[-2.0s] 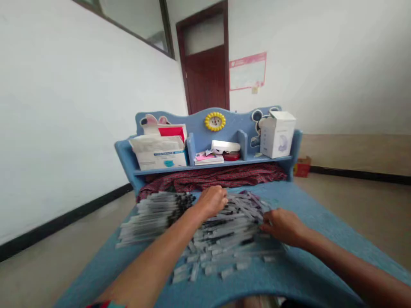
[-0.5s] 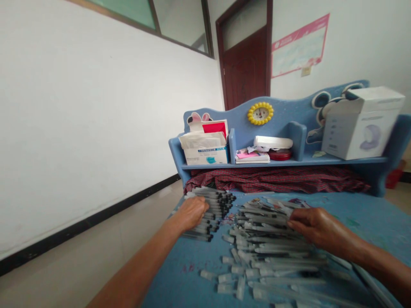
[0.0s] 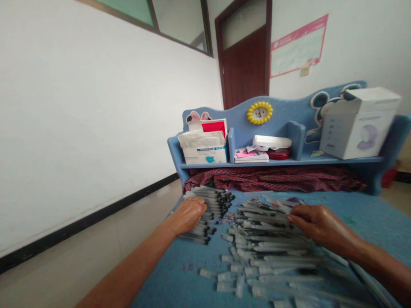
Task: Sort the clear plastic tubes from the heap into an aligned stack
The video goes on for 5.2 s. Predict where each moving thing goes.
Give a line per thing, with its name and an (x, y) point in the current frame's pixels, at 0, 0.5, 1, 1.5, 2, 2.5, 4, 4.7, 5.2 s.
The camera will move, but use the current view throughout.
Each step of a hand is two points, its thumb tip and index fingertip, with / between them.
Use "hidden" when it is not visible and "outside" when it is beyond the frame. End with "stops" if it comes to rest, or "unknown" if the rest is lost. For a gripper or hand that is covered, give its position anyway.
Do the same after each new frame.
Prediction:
clear plastic tube: hidden (280, 205) (279, 210) (277, 212) (276, 213) (275, 212) (235, 194) (275, 190) (288, 171)
left hand: (200, 213)/(201, 216) (263, 217)/(262, 220) (271, 218)/(274, 220) (268, 219)/(270, 221) (266, 218)/(270, 219) (266, 219)/(270, 218) (242, 195)/(242, 194) (276, 178)/(276, 177) unknown
right hand: (290, 217)/(295, 229) (286, 208)/(298, 231) (287, 205)/(297, 224) (285, 212)/(294, 223) (284, 212)/(288, 218) (284, 210)/(291, 220) (304, 193)/(309, 202) (273, 211)/(282, 231) (285, 193)/(299, 215)

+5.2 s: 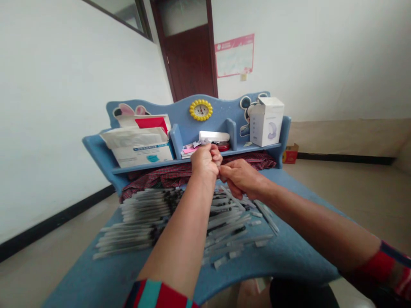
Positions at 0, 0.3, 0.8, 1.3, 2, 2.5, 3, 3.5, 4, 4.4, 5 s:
clear plastic tube: (215, 164) (208, 154) (172, 199) (128, 253) (131, 258) hidden hidden hidden hidden hidden hidden
clear plastic tube: hidden hidden hidden hidden hidden (218, 189) (214, 196) (214, 196) (215, 196) (214, 196) (215, 200)
right hand: (215, 182)/(223, 197) (249, 204)/(259, 215) (261, 231)/(261, 232) (234, 217)/(241, 222) (223, 209)/(227, 214) (223, 186)/(231, 199) (222, 193)/(226, 193) (222, 192)/(224, 193) (223, 189)/(225, 196) (227, 191)/(229, 188) (238, 204)/(239, 201)

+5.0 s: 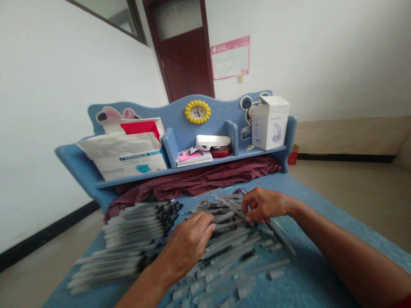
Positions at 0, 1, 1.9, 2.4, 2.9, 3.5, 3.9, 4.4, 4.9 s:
clear plastic tube: (218, 218) (178, 208) (210, 181) (208, 158) (161, 211) (96, 284) (98, 282) hidden hidden
left hand: (213, 226)/(216, 228) (184, 201)/(183, 201) (205, 156)/(208, 159) (211, 160)/(213, 172) (222, 230)/(223, 230) outside/(113, 302) (101, 305)/(107, 305) (198, 240)/(200, 243) (213, 225)/(215, 224)
right hand: (247, 221)/(247, 217) (242, 205)/(252, 210) (211, 191)/(226, 206) (257, 226)/(276, 238) (261, 228)/(268, 233) (226, 220)/(237, 225) (231, 218)/(242, 225) (222, 220)/(236, 231) (226, 213)/(232, 215)

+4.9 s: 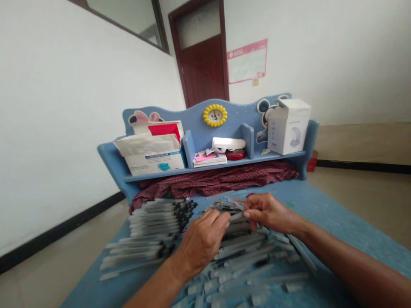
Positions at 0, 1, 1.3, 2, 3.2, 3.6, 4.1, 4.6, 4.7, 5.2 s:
clear plastic tube: (235, 217) (234, 216) (234, 217) (234, 217) (202, 206) (200, 208) (230, 193) (166, 137) (220, 166) (185, 215)
left hand: (228, 224)/(229, 224) (226, 225)/(231, 221) (225, 225)/(231, 220) (225, 225)/(231, 222) (205, 209)/(208, 207) (206, 199)/(206, 200) (229, 176)/(233, 178) (185, 136)/(188, 141) (223, 171)/(222, 179) (235, 248)/(232, 246)
right hand: (242, 214)/(247, 217) (241, 208)/(246, 217) (241, 210)/(243, 213) (251, 216)/(252, 212) (261, 194)/(267, 199) (253, 206)/(262, 213) (230, 221)/(246, 239) (244, 258)/(275, 271) (272, 237)/(292, 249) (275, 236)/(281, 240)

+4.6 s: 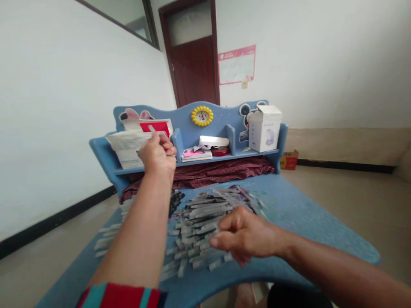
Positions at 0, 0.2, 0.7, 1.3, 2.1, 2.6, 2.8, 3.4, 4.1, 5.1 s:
clear plastic tube: (155, 135) (200, 159) (171, 199) (131, 254) hidden hidden hidden hidden hidden hidden
clear plastic tube: hidden hidden hidden hidden (218, 191) (213, 201) (213, 201) (214, 201) (213, 202) (215, 207)
left hand: (171, 135)/(173, 139) (202, 163)/(201, 170) (212, 224)/(211, 223) (123, 262)/(132, 261) (207, 202)/(209, 205) (205, 208)/(209, 209) (205, 208)/(209, 209) (205, 209)/(210, 210) (207, 209)/(211, 211) (211, 210)/(210, 221)
right hand: (212, 220)/(234, 227) (240, 214)/(253, 220) (245, 215)/(250, 218) (220, 205)/(227, 211) (221, 188)/(228, 198) (219, 197)/(224, 197) (220, 192)/(226, 202) (220, 197)/(223, 198) (221, 196)/(225, 202) (223, 200)/(226, 196)

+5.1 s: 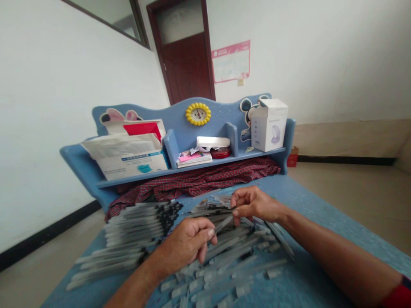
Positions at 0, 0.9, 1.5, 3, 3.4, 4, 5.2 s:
clear plastic tube: (222, 226) (188, 216) (209, 209) hidden hidden (109, 270) hidden
clear plastic tube: hidden hidden hidden hidden hidden (227, 210) (219, 214)
left hand: (218, 230)/(217, 244) (195, 208)/(195, 209) (210, 202)/(209, 199) (201, 263)/(201, 262) unknown
right hand: (232, 216)/(234, 210) (246, 212)/(245, 212) (220, 231)/(230, 236) (253, 224)/(260, 228) (232, 212)/(241, 218) (226, 211)/(237, 220) (223, 211)/(227, 211)

